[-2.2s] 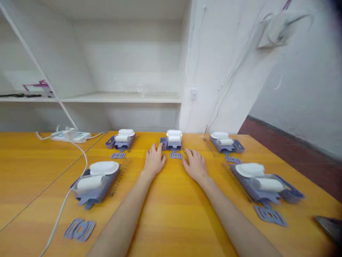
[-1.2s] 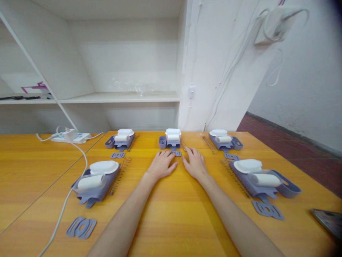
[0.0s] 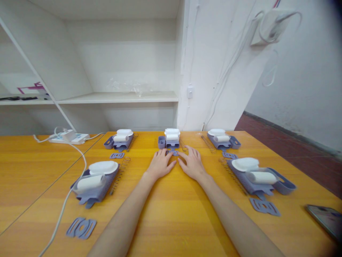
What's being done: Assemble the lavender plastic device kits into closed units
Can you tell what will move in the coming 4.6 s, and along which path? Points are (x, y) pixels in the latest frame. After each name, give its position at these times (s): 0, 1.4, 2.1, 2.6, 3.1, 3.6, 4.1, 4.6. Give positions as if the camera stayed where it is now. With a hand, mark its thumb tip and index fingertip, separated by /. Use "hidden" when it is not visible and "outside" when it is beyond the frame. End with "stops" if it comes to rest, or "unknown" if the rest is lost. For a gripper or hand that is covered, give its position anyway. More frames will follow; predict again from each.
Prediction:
flat lavender slotted plates: (173, 153) (171, 154) (161, 155) (154, 150) stops
white lint roll: (172, 137) (172, 137) (172, 137) (172, 137) (172, 137) (172, 137) (172, 138) (170, 151)
clear plastic roller cover: (172, 138) (172, 138) (172, 138) (172, 138) (172, 138) (172, 138) (172, 139) (169, 152)
left hand: (176, 162)/(175, 153) (175, 160)/(171, 157) (164, 155)/(161, 157) (157, 152)/(153, 151) (159, 152)/(154, 148) stops
right hand: (180, 159)/(178, 153) (180, 159)/(180, 154) (182, 158)/(181, 152) (183, 158)/(182, 152) (181, 156)/(180, 149) (174, 150)/(172, 142) (177, 143)/(172, 137) (176, 157)/(167, 153)

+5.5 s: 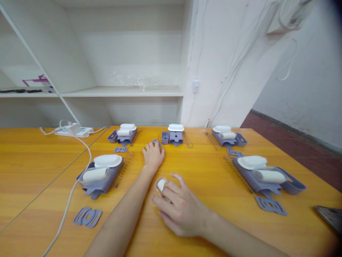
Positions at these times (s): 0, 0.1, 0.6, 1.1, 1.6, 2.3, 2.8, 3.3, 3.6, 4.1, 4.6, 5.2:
white oval brush piece: (176, 127) (176, 127) (176, 127) (176, 127) (176, 127) (174, 128) (175, 131) (201, 150) (202, 160) stops
right hand: (163, 212)/(154, 201) (161, 216)/(152, 203) (159, 210)/(145, 198) (168, 166)/(164, 154) (176, 137)/(178, 128) (176, 132)/(176, 126) (177, 135)/(176, 129) (202, 153)/(202, 147) (202, 165)/(204, 159) (202, 164)/(206, 161) (202, 164)/(203, 158) (202, 164)/(203, 153)

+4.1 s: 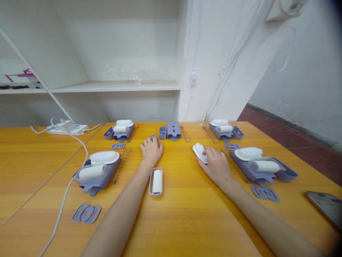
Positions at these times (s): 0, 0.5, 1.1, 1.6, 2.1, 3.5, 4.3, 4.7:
lavender body with keyhole slots: (174, 129) (174, 129) (174, 129) (174, 129) (174, 129) (175, 133) (180, 152) (181, 152)
left hand: (161, 143)/(156, 139) (161, 143)/(156, 139) (161, 143)/(156, 139) (161, 143)/(156, 140) (160, 143)/(156, 140) (183, 148)/(184, 139) (186, 181)/(189, 163) (171, 174)/(164, 159)
right hand: (200, 158)/(204, 155) (200, 158)/(201, 151) (200, 158)/(201, 147) (200, 158)/(201, 151) (200, 158)/(204, 157) stops

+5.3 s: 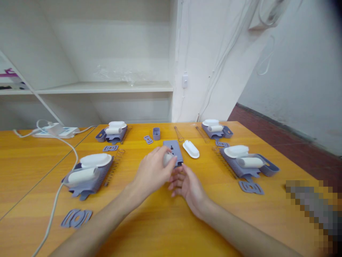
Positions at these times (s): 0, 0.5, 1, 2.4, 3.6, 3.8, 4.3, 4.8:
white lint roll: (168, 159) (183, 165) (182, 185) (187, 155) (180, 149) stops
clear plastic roller cover: (168, 160) (183, 161) (171, 154) (141, 148) stops
lavender body with keyhole slots: (173, 151) (173, 151) (173, 151) (167, 151) stops
left hand: (175, 157)/(173, 154) (186, 156)/(177, 151) (171, 145)/(167, 142) (163, 160)/(168, 153) (175, 161)/(172, 142) stops
right hand: (183, 164)/(174, 173) (183, 162)/(171, 164) (180, 169)/(173, 170) (184, 148)/(185, 147) (178, 145)/(179, 138) (179, 145)/(178, 138) (179, 144)/(179, 138) (177, 145)/(176, 140)

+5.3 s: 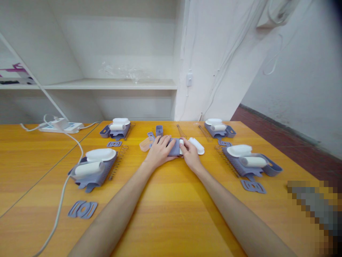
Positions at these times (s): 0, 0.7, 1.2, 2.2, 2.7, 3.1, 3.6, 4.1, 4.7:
white lint roll: (182, 146) (181, 147) (181, 148) (180, 144) (168, 127) (157, 119) (164, 125) (165, 125) (177, 142)
clear plastic roller cover: (145, 144) (145, 144) (145, 144) (145, 144) (149, 147) (152, 149) (155, 152) (168, 143) (184, 144)
lavender body with keyhole slots: (170, 147) (170, 148) (170, 148) (170, 146) (161, 133) (152, 127) (159, 131) (160, 131) (169, 146)
left hand: (178, 157)/(176, 140) (177, 157)/(176, 142) (177, 156)/(175, 142) (178, 156)/(173, 139) (169, 139)/(160, 125) (160, 130)/(150, 120) (166, 136)/(157, 124) (168, 136)/(159, 126) (175, 155)/(172, 138)
right hand: (180, 143)/(179, 137) (180, 146)/(178, 138) (180, 146)/(180, 136) (190, 143)/(186, 138) (173, 152)/(169, 147) (153, 155)/(149, 144) (153, 156)/(154, 148) (167, 149)/(172, 138) (187, 141)/(186, 136)

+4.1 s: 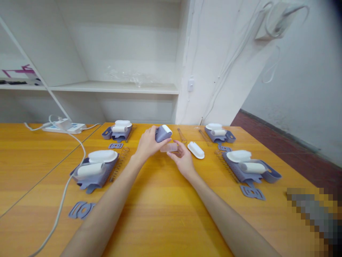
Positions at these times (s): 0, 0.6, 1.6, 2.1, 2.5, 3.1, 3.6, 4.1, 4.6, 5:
white lint roll: (167, 129) (178, 146) (179, 149) (179, 150) (179, 150) (187, 149) (185, 150) (185, 150) hidden hidden
clear plastic roller cover: (169, 147) (185, 148) (181, 150) (179, 151) (179, 151) (187, 149) (185, 150) stops
white oval brush piece: (196, 150) (196, 150) (196, 150) (196, 150) (196, 150) (196, 150) (196, 150) (194, 148) (174, 149) (171, 150)
lavender body with keyhole slots: (161, 135) (170, 149) (169, 153) (168, 153) (168, 154) (170, 148) (171, 151) (171, 151) (170, 155) (170, 157)
left hand: (169, 140)/(161, 130) (176, 158)/(173, 142) (175, 163)/(174, 146) (174, 163)/(172, 147) (175, 163)/(174, 147) (176, 159)/(166, 139) (175, 162)/(167, 142) (175, 161)/(167, 143) (175, 163)/(166, 138) (175, 162)/(167, 139)
right hand: (168, 153)/(173, 142) (187, 145)/(187, 140) (178, 147)/(180, 141) (175, 150)/(178, 142) (174, 150)/(178, 143) (183, 146)/(184, 142) (182, 147)/(186, 141) (191, 149)/(194, 144) (174, 154)/(172, 146) (169, 154)/(166, 145)

